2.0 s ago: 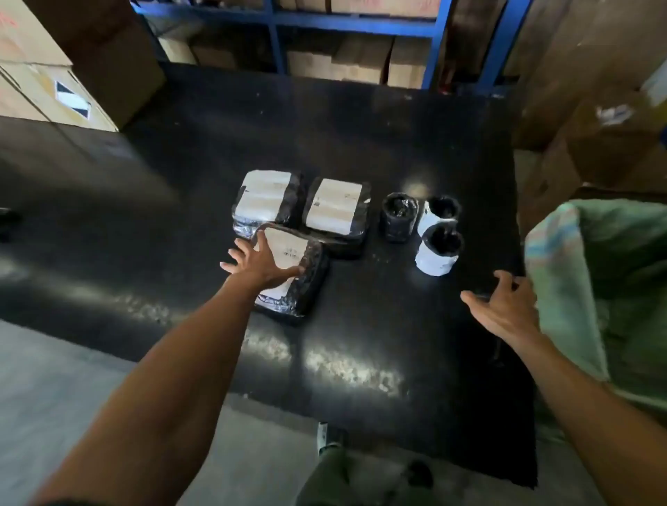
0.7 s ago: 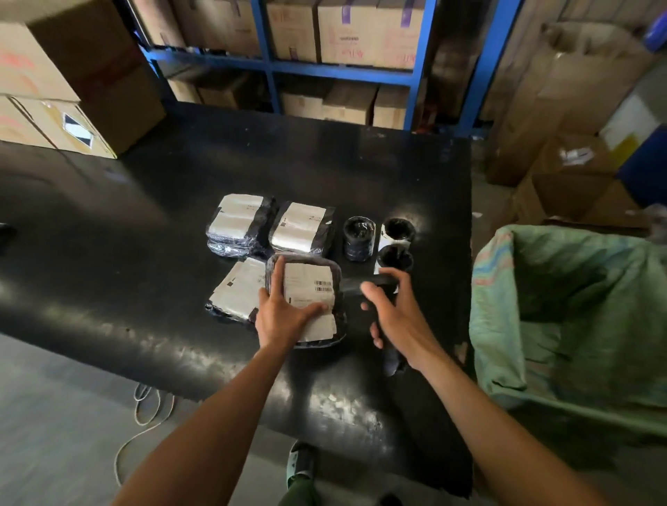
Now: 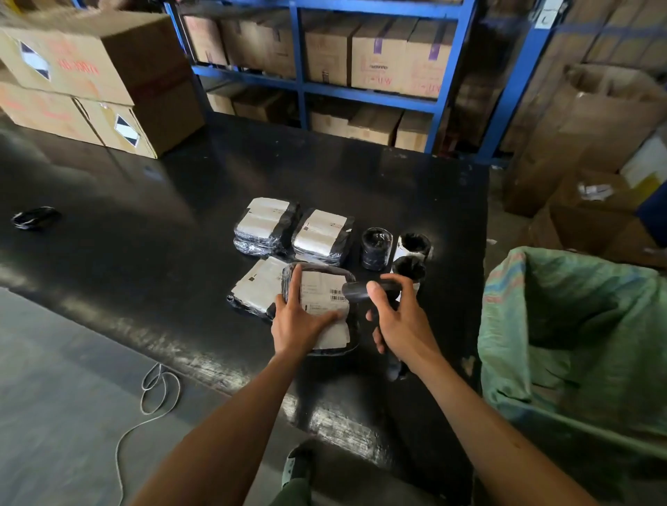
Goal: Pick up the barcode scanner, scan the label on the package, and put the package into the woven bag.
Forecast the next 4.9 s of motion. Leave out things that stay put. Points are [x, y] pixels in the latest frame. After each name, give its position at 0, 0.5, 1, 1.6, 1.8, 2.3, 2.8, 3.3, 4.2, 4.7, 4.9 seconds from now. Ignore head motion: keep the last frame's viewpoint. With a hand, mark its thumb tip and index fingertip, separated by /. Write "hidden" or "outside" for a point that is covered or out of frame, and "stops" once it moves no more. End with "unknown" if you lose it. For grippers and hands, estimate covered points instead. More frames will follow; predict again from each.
black barcode scanner: [386, 313] [353, 315] [336, 330] stops
black package with white label: [320, 309] [280, 290] [256, 284] [370, 279] [447, 288] [596, 319] [519, 340] [493, 346] [524, 335] hidden hidden
left hand: [344, 311]/[298, 265] [302, 291]/[251, 249] [276, 285]/[228, 248] [388, 288]/[356, 234] [464, 298]/[431, 243] [567, 270]/[539, 247] [530, 278]/[515, 249] [526, 279]/[515, 248] [501, 278]/[484, 264] [341, 244]/[335, 241] [295, 258]/[281, 249]
right hand: [369, 283]/[376, 280] [344, 300]/[359, 283] [328, 317]/[347, 306] [404, 262]/[412, 261] [475, 269]/[489, 261] [636, 310]/[644, 304] [536, 323]/[543, 322] [512, 333]/[520, 337] [547, 300]/[564, 300] [424, 244]/[440, 239] [361, 256]/[381, 250]

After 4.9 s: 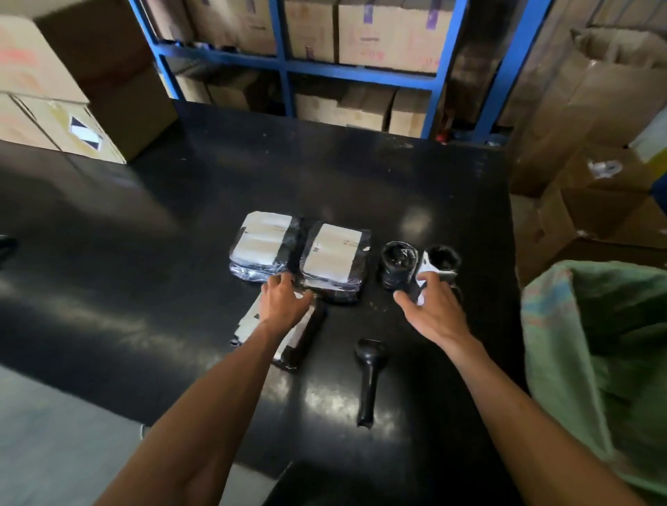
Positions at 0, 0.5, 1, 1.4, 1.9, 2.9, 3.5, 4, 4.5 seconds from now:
black barcode scanner: [369, 376] [369, 374] [373, 357] [330, 341] [328, 337] [375, 359] stops
black package with white label: [277, 328] [282, 325] [289, 333] [278, 337] [269, 335] [385, 308] [656, 349] [569, 422] [554, 426]
left hand: [310, 291]/[290, 279] [298, 338]/[278, 276] [304, 345]/[279, 296] [299, 344]/[263, 305] [290, 340]/[252, 305] [397, 320]/[360, 271] [645, 296]/[604, 267] [585, 314]/[541, 295] [577, 318]/[549, 291]
right hand: [395, 292]/[415, 279] [353, 365]/[380, 340] [363, 341]/[368, 336] [312, 307]/[320, 304] [314, 308]/[327, 302] [424, 289]/[432, 283] outside [581, 393]/[586, 390] [554, 408]/[580, 389]

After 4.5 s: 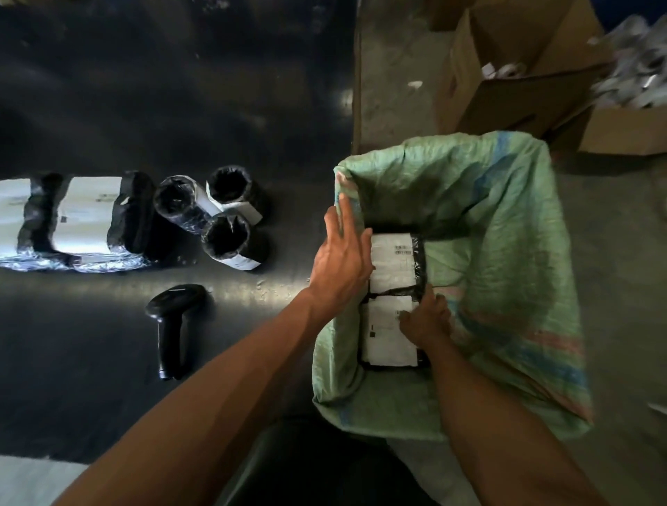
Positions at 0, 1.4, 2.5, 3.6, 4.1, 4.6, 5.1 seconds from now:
black barcode scanner: [172, 323] [172, 323] [172, 323] [143, 263] [113, 267] [103, 276] [167, 313]
black package with white label: [96, 215] [96, 215] [96, 215] [96, 235] [73, 261] [55, 268] outside
left hand: [365, 231]/[339, 201] [377, 236]/[347, 198] [73, 238]/[38, 212] [105, 242]/[68, 184] [84, 268]/[30, 212] [64, 274]/[2, 221] outside
right hand: [398, 312]/[429, 284] [413, 278]/[423, 258] [118, 322]/[171, 279] [105, 248]/[121, 234] [52, 225]/[85, 224] [31, 241]/[69, 236] [129, 309]/[160, 284]

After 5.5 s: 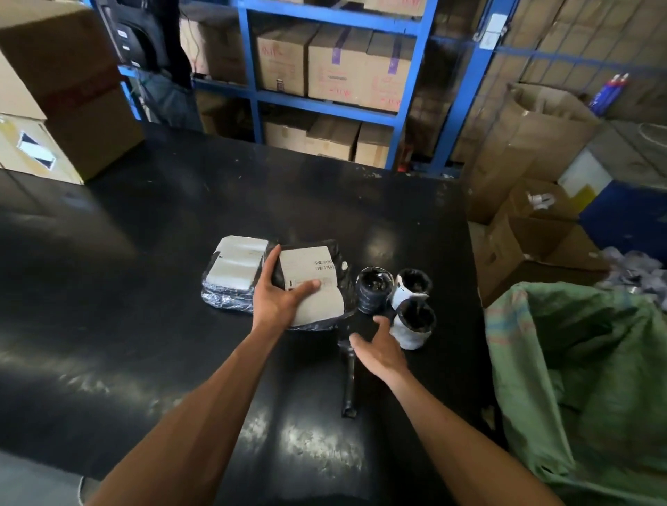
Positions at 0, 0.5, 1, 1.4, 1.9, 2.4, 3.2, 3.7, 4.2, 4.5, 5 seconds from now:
black barcode scanner: [349, 370] [349, 370] [349, 370] [349, 370] [349, 370] [349, 370] [349, 370] [349, 370] [354, 360] [369, 341] [370, 310]
black package with white label: [311, 284] [500, 323] [576, 370] [523, 368] [514, 358] [521, 361] hidden hidden hidden hidden hidden
black package with white label: [313, 324] [313, 324] [313, 324] [313, 324] [313, 324] [313, 324] [313, 324] [313, 324] [311, 297] [314, 297] [314, 306]
left hand: [321, 285]/[284, 249] [503, 315]/[479, 274] [567, 311]/[535, 283] [539, 307]/[520, 279] unknown
right hand: [354, 336]/[373, 321] [528, 310]/[538, 297] [608, 367]/[612, 360] [540, 355]/[542, 345] [494, 361]/[518, 339] [503, 370]/[513, 350] [477, 297]/[492, 289] [345, 333]/[366, 315] [348, 346]/[352, 328] [356, 327]/[354, 318] [354, 278]/[360, 279]

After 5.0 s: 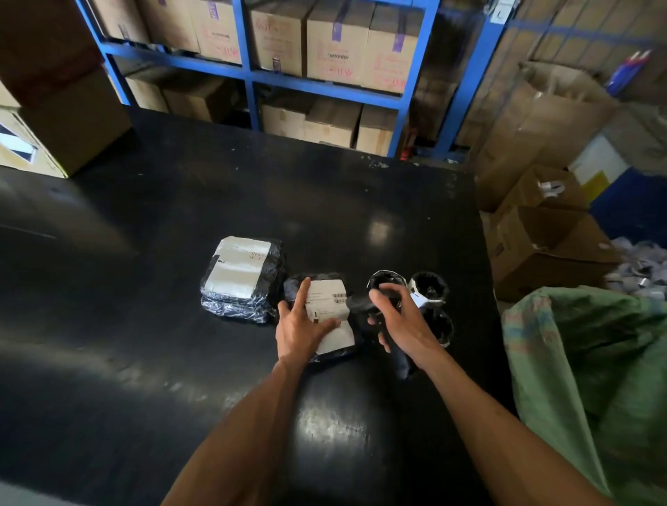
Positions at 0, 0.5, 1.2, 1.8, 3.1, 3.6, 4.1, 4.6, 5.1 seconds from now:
black barcode scanner: [388, 326] [388, 321] [379, 335] [332, 371] [334, 366] stops
black package with white label: [324, 316] [319, 315] [301, 303] [283, 295] [640, 382] [572, 438] [557, 443] [552, 440] [579, 451]
left hand: [341, 321]/[306, 278] [335, 319]/[300, 275] [319, 307]/[284, 263] [298, 294]/[255, 257] [584, 320]/[552, 304] [573, 337]/[538, 311] [572, 337]/[551, 301] [570, 333]/[539, 307] [578, 340]/[553, 301]
right hand: [370, 291]/[376, 291] [370, 286]/[377, 284] [369, 323]/[381, 301] [321, 358]/[346, 341] [663, 377]/outside [571, 418]/[573, 404] [545, 438]/[572, 411] [535, 477]/[530, 403] [558, 428]/[552, 402]

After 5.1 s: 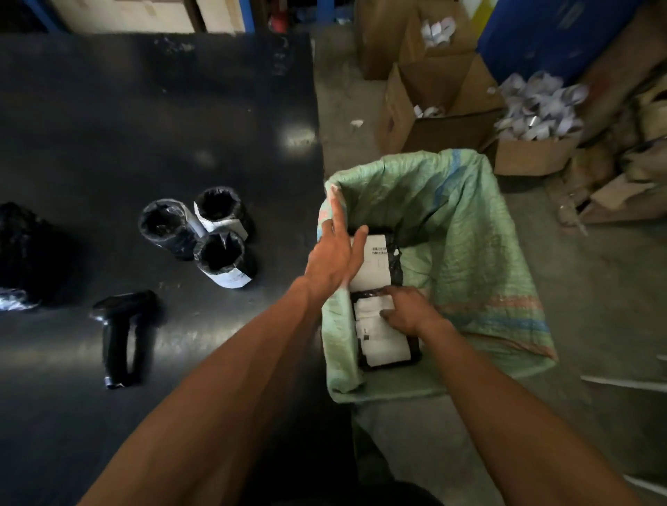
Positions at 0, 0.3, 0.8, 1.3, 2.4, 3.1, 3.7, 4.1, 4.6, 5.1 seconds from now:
black barcode scanner: [119, 332] [119, 332] [119, 332] [119, 332] [55, 261] outside [36, 316] [53, 338] [42, 334] [42, 334]
black package with white label: [17, 248] [17, 248] [17, 248] [17, 248] [15, 252] [11, 275] outside outside [37, 257] [239, 222]
left hand: [364, 227]/[335, 189] [298, 238]/[284, 219] [0, 241]/outside outside outside outside outside outside outside [150, 214]/[130, 164]
right hand: [380, 313]/[383, 287] [354, 263]/[365, 250] [102, 271]/[122, 247] [58, 330]/[107, 286] [35, 251]/[48, 244] outside [26, 295]/[74, 270] [55, 323]/[99, 296] [54, 231]/[99, 217] [237, 199]/[249, 186]

